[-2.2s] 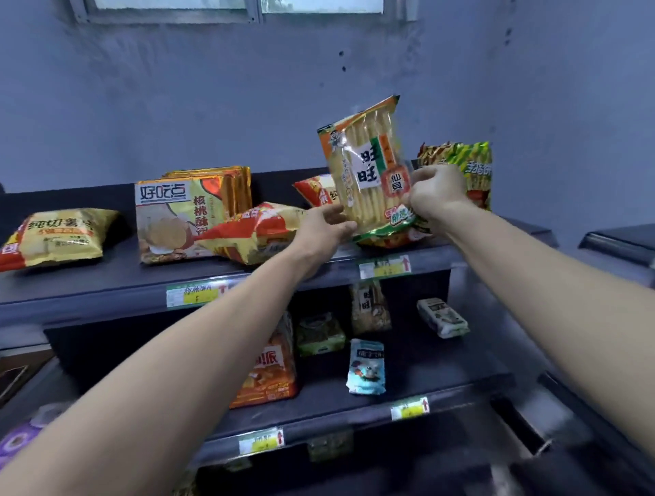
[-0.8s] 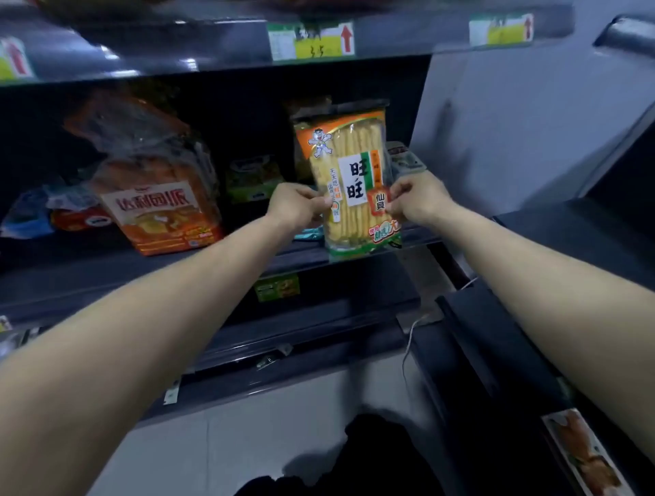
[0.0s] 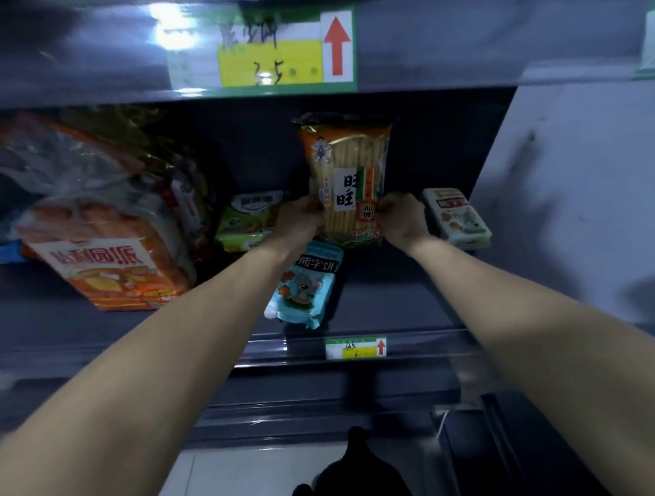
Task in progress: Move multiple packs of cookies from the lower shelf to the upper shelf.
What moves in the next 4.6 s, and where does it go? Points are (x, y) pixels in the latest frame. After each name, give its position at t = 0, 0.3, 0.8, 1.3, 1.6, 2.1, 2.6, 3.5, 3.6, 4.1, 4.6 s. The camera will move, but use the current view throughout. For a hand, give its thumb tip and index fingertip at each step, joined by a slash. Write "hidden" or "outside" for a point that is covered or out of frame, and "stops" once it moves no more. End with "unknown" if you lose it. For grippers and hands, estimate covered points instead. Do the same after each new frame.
orange-topped Want Want rice cracker pack: (346, 182) (332, 194) (335, 192) (332, 194) (332, 198) stops
left hand: (333, 215)/(330, 197) (321, 225)/(319, 216) (329, 230)/(325, 202) (324, 230)/(322, 207) (317, 232)/(316, 207) (298, 272)/(307, 241) (204, 359)/(256, 277) outside outside outside outside
right hand: (380, 209)/(373, 217) (359, 216)/(355, 222) (354, 226)/(353, 224) (353, 235)/(359, 226) (363, 241)/(375, 229) (340, 268)/(348, 256) (295, 345)/(320, 287) outside outside outside outside

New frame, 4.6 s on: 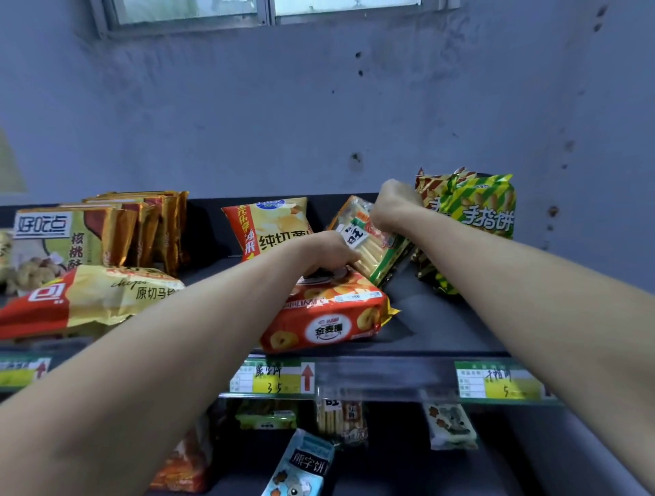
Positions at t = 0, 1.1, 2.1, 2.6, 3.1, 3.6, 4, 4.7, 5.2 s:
second orange-topped Want Want rice cracker pack: (366, 238) (293, 221) outside (356, 482) (321, 433) (325, 420) (325, 412) (316, 420) (310, 426)
teal koala cookie pack: (300, 470) (300, 470) (300, 470) (300, 470) (300, 470) (300, 470) (300, 470) (300, 470) (268, 477)
left hand: (358, 257)/(347, 267) (265, 261)/(238, 271) outside outside/(346, 488) (309, 456)/(309, 446) (313, 445)/(309, 429) (314, 455)/(308, 429) (288, 456)/(287, 440) (246, 491)/outside
right hand: (382, 212)/(386, 215) (378, 271)/(367, 249) outside outside (348, 462)/(342, 452) (353, 444)/(345, 431) (348, 451)/(354, 439) (332, 453)/(334, 439) (276, 488)/(289, 490)

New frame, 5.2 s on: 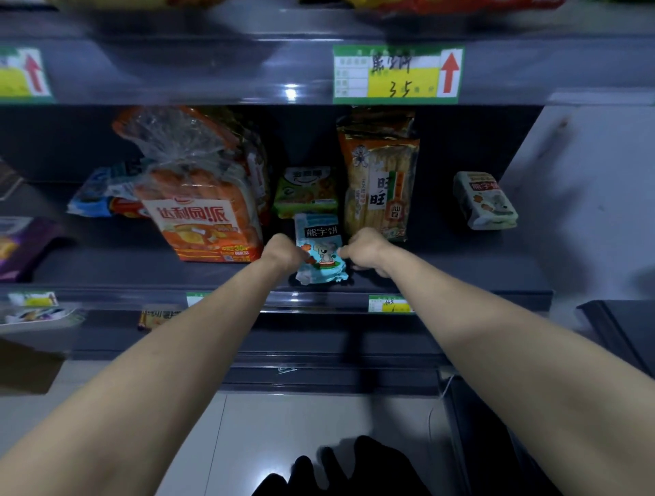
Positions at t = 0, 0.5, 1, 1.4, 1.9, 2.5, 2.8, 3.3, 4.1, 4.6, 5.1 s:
teal koala cookie pack: (320, 248) (310, 259) (290, 293) (332, 321) hidden outside outside outside outside outside outside
left hand: (308, 253)/(302, 259) (294, 256)/(280, 244) (275, 292)/(272, 290) (315, 304)/(306, 305) unknown
right hand: (337, 251)/(346, 254) (326, 255)/(329, 252) (323, 296)/(324, 286) (367, 312)/(386, 299) unknown

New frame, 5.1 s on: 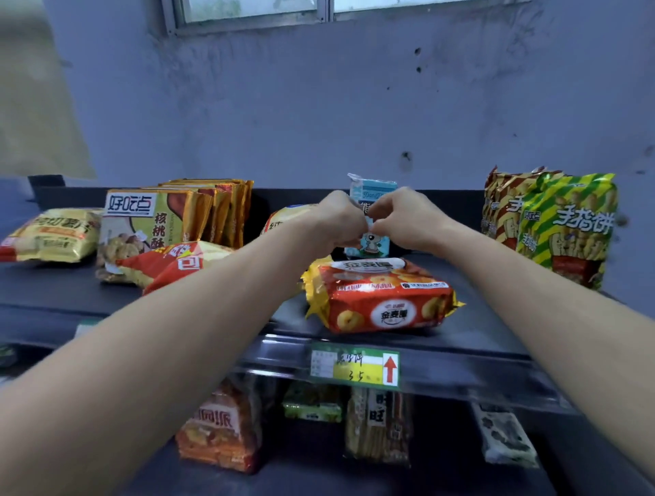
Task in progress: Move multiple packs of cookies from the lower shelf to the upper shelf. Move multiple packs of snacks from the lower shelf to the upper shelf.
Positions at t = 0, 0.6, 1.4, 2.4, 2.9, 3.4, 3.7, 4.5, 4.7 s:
cream-white koala cookie pack: (504, 434) (504, 434) (504, 434) (502, 429) (507, 464) outside outside (394, 167) (383, 154)
left hand: (363, 231)/(365, 218) (258, 352)/(296, 337) outside (494, 440)/(487, 447) (474, 454)/(483, 469) outside outside (358, 206)/(356, 203) (356, 185)/(356, 186)
right hand: (373, 224)/(368, 210) (325, 301)/(320, 289) outside (514, 441)/(515, 433) (533, 475)/(537, 482) outside outside (421, 212)/(427, 192) (416, 191)/(411, 175)

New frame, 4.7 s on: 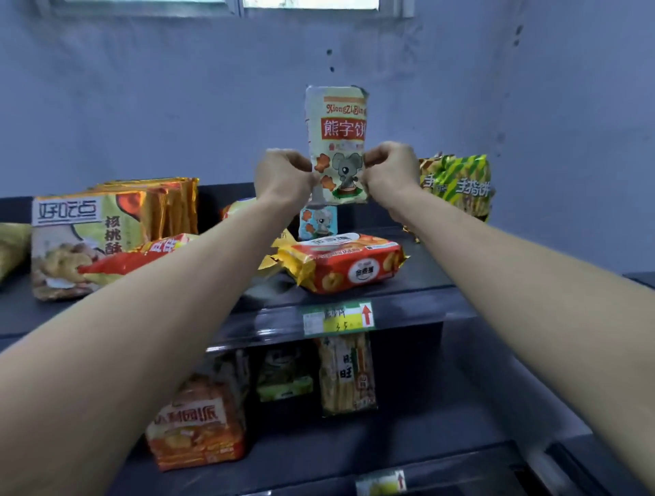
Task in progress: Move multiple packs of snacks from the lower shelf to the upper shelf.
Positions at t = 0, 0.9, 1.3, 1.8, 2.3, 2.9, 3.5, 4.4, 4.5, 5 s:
cream-white koala cookie pack: (337, 145) (320, 204) (306, 200) stops
bright blue koala cookie pack: hidden hidden hidden hidden (76, 402) (76, 402) (76, 402) (63, 413) (56, 421) outside
left hand: (319, 172)/(320, 173) (302, 219)/(300, 216) (294, 202)/(301, 193) (160, 393)/(175, 376) outside outside outside (41, 409)/(38, 420) (37, 416)/(28, 430) outside
right hand: (364, 174)/(359, 161) (338, 219)/(337, 219) (333, 195)/(332, 197) (183, 355)/(205, 338) outside outside (28, 425)/(45, 418) (59, 402)/(76, 401) (58, 404)/(60, 414) outside/(12, 453)

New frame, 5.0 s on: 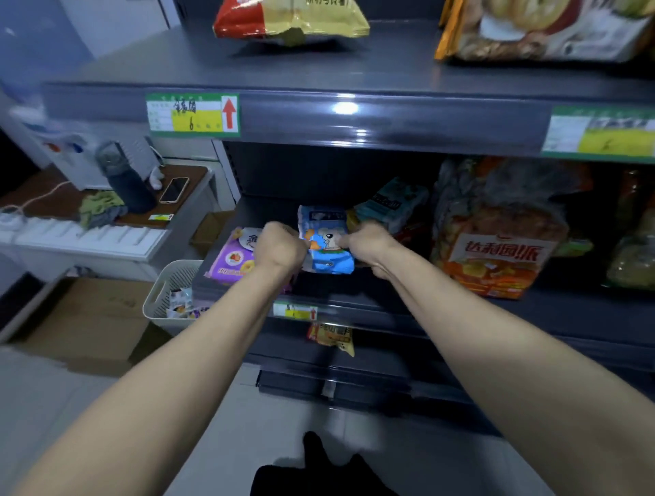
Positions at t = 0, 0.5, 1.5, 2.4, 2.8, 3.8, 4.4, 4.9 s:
bright blue koala cookie pack: (326, 240) (420, 288) hidden outside outside outside outside hidden
left hand: (309, 243)/(306, 244) (403, 313)/(404, 320) unknown
right hand: (335, 240)/(340, 241) (452, 317)/(455, 300) unknown

